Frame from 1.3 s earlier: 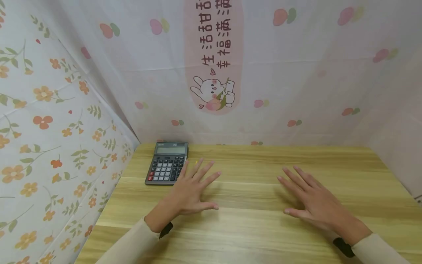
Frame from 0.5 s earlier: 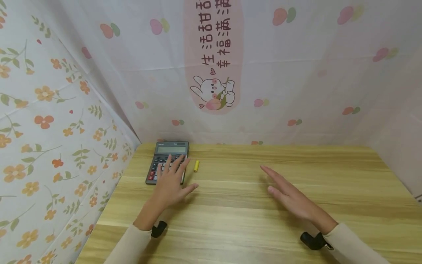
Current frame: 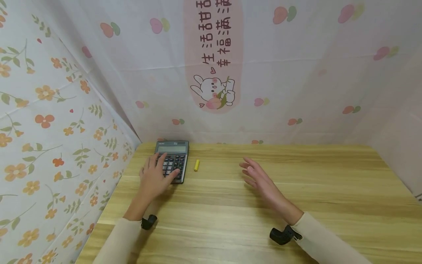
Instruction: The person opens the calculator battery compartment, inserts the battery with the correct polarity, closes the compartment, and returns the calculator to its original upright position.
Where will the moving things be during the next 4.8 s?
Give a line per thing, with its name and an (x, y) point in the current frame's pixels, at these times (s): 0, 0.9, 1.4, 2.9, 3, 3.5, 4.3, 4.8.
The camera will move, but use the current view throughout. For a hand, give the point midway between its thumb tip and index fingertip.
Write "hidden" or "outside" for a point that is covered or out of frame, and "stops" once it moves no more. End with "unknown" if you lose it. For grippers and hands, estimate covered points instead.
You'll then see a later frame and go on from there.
grey desktop calculator: (169, 162) (169, 162) (169, 162) (169, 164) (168, 165) (168, 172) (169, 187) (173, 195)
left hand: (174, 162) (157, 159) (157, 160) (158, 162) (158, 163) (157, 170) (157, 184) (161, 195)
right hand: (248, 163) (201, 167) (189, 166) (185, 168) (184, 170) (187, 175) (193, 187) (199, 193)

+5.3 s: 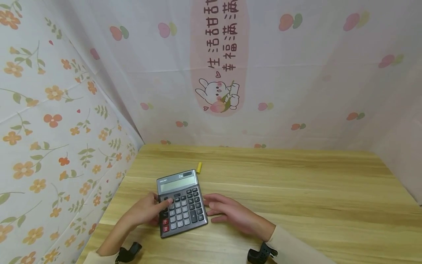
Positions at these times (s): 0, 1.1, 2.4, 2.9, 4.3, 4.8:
grey desktop calculator: (181, 202) (201, 202) (229, 192) (236, 188) (250, 184) (251, 184)
left hand: (168, 202) (188, 201) (217, 192) (223, 188) (238, 186) (238, 186)
right hand: (208, 201) (229, 202) (251, 194) (257, 191) (274, 187) (274, 186)

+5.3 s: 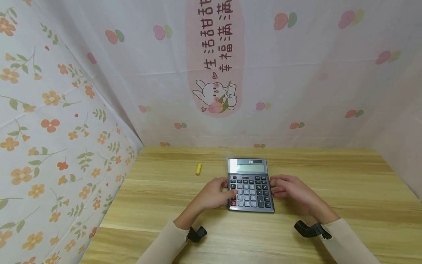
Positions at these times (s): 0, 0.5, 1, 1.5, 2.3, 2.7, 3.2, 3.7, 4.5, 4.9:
grey desktop calculator: (250, 185) (249, 185) (250, 184) (249, 184) (250, 185) (248, 185) (248, 184) (248, 184) (247, 180) (245, 177)
left hand: (236, 187) (234, 189) (234, 200) (233, 200) (232, 202) (231, 201) (232, 204) (232, 202) (230, 190) (227, 183)
right hand: (274, 181) (273, 170) (268, 163) (268, 162) (268, 163) (268, 164) (269, 165) (269, 165) (270, 167) (270, 169)

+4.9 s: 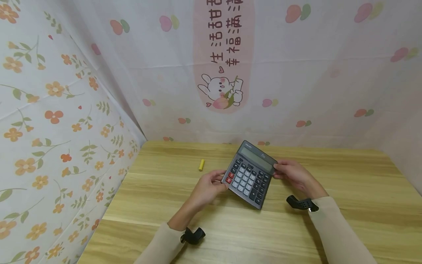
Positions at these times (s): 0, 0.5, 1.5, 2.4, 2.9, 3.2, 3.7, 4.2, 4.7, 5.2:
grey desktop calculator: (249, 175) (249, 172) (247, 170) (247, 170) (248, 171) (248, 171) (250, 168) (252, 168) stops
left hand: (231, 180) (228, 171) (224, 165) (224, 164) (224, 163) (225, 164) (226, 164) (227, 166) stops

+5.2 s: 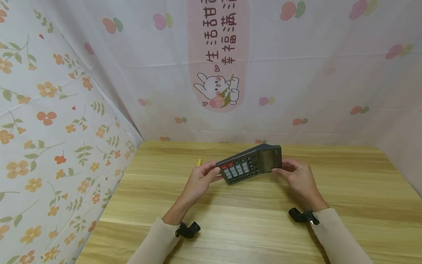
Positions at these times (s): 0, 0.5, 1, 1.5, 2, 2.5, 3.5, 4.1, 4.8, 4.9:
grey desktop calculator: (250, 164) (250, 164) (251, 164) (251, 165) (252, 166) (255, 170) (259, 181) stops
left hand: (224, 167) (225, 169) (224, 168) (221, 173) (227, 177) (229, 180) (233, 186) stops

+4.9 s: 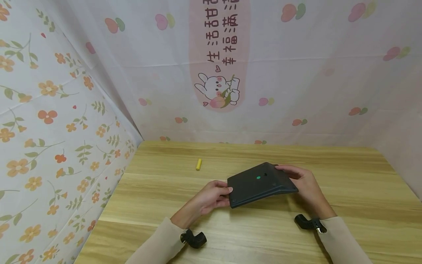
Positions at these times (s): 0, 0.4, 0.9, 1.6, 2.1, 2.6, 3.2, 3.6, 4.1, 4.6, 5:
grey desktop calculator: (259, 184) (260, 185) (260, 187) (257, 187) (256, 187) (255, 188) stops
left hand: (234, 189) (234, 189) (233, 187) (231, 182) stops

